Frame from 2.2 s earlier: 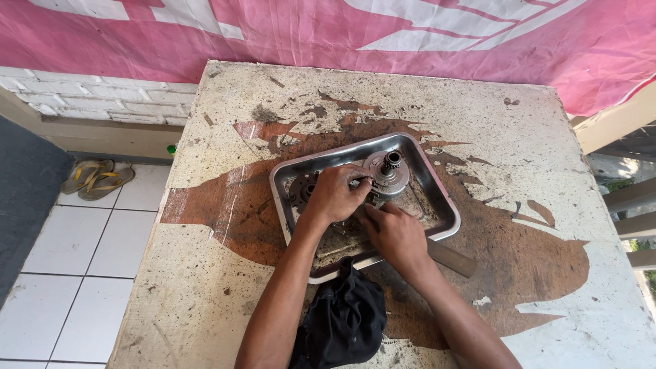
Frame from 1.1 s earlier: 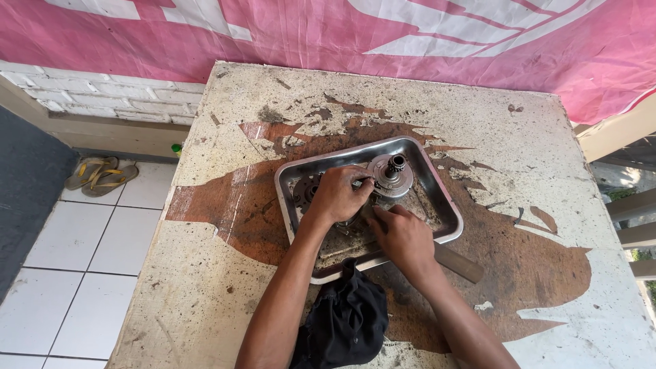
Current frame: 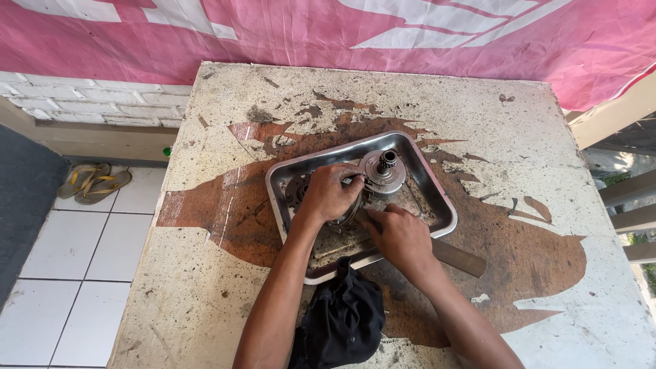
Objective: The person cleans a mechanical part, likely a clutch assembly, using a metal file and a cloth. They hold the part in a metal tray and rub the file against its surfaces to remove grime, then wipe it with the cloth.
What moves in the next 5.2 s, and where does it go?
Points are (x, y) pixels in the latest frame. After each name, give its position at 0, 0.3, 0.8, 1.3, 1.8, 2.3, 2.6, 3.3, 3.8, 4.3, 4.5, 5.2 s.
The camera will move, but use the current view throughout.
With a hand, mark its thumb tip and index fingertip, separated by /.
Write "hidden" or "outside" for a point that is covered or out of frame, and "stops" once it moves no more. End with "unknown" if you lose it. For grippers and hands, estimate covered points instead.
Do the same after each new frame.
flat metal file: (451, 256) (445, 254) (452, 251) (438, 255) (437, 258) (447, 258) (442, 259) (440, 258) (444, 255) (456, 252) (445, 255) (445, 259)
left hand: (358, 180)/(366, 174) (362, 182)/(368, 176) (361, 183)/(368, 176) (363, 182)/(369, 178) (360, 182)/(366, 176) (362, 181)/(369, 175) (357, 172)/(359, 188) (357, 169)/(354, 192) stops

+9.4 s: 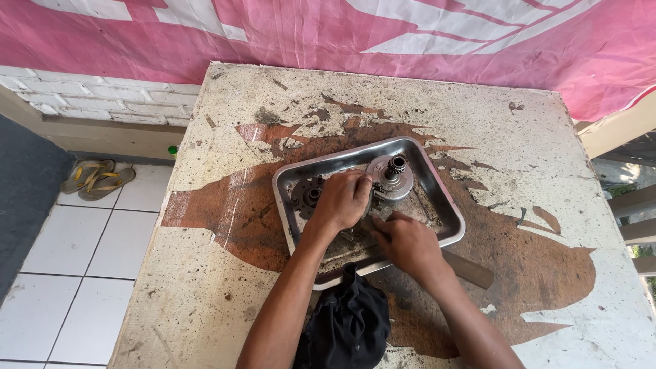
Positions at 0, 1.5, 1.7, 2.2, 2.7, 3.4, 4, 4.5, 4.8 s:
flat metal file: (460, 266) (468, 264) (469, 260) (461, 263) (462, 255) (455, 263) (456, 262) (452, 270) (497, 263)
dark round clutch part: (367, 209) (368, 215) (370, 217) (370, 218) (370, 216) (371, 216) (371, 216) (368, 214) (370, 189)
left hand: (367, 179)/(371, 190) (374, 180)/(374, 197) (377, 181)/(376, 196) (378, 184)/(378, 194) (375, 177)/(370, 201) (378, 181)/(373, 202) (373, 177)/(373, 198) (374, 178)/(369, 200) (377, 190)/(374, 176)
right hand: (376, 235)/(374, 230) (383, 234)/(382, 226) (384, 232)/(383, 221) (377, 232)/(377, 223) (382, 222)/(382, 204) (376, 230)/(377, 223) (382, 219)/(383, 204) (376, 231)/(376, 215) (402, 212)/(402, 201)

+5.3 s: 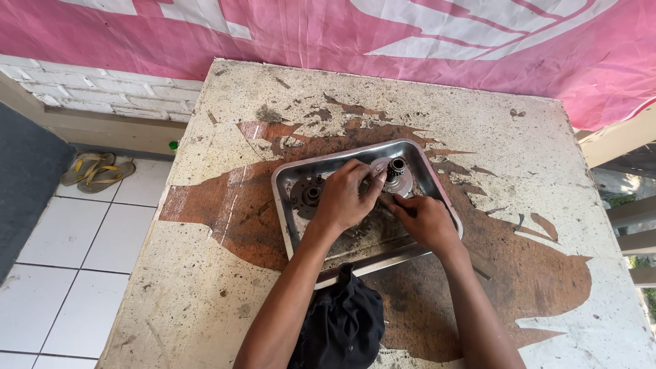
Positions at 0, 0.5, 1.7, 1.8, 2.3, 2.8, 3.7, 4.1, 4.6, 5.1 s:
flat metal file: (478, 271) (478, 268) (488, 257) (486, 254) (495, 252) (477, 251) (454, 258) (451, 262) (458, 262) (458, 262)
dark round clutch part: (369, 193) (368, 196) (372, 204) (374, 204) (377, 208) (377, 209) (376, 212) (371, 211) stops
left hand: (380, 177)/(375, 181) (386, 187)/(381, 184) (384, 173)/(374, 187) (385, 175)/(375, 188) (384, 177)/(384, 184) (385, 183)/(385, 186) (382, 189)/(385, 191) (380, 188)/(384, 190) stops
right hand: (394, 212)/(398, 206) (397, 216)/(395, 208) (401, 224)/(397, 212) (398, 223)/(395, 211) (404, 222)/(398, 209) (391, 226)/(387, 215) (379, 227)/(379, 216) (375, 229)/(375, 219) (379, 230)/(377, 222) (382, 224)/(382, 211)

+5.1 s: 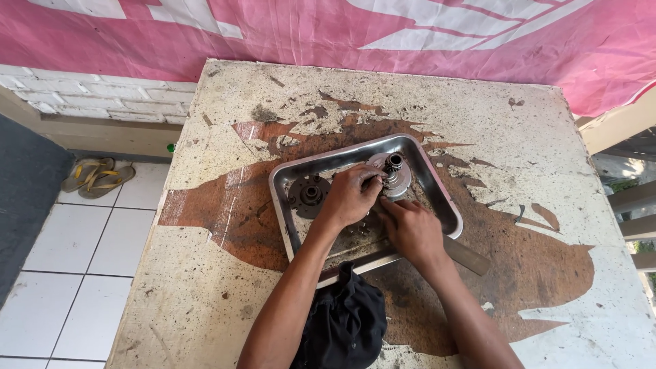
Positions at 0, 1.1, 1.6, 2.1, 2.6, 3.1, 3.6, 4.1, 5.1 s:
flat metal file: (460, 254) (457, 257) (456, 255) (454, 257) (473, 260) (454, 262) (459, 264) (464, 249) (460, 255)
right hand: (383, 218)/(382, 205) (381, 225)/(377, 211) (380, 221)/(377, 209) (378, 224)/(375, 212) (391, 219)/(392, 207) (378, 225)/(376, 215) (383, 222)/(380, 207) (383, 225)/(378, 212) (376, 229)/(375, 216)

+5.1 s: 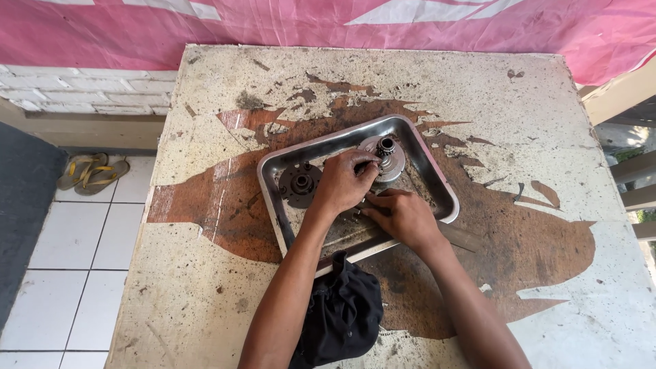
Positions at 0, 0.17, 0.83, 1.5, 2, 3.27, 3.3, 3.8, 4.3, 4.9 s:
flat metal file: (456, 238) (464, 227) (448, 216) (448, 219) (448, 217) (457, 222) (457, 221) (453, 225) stops

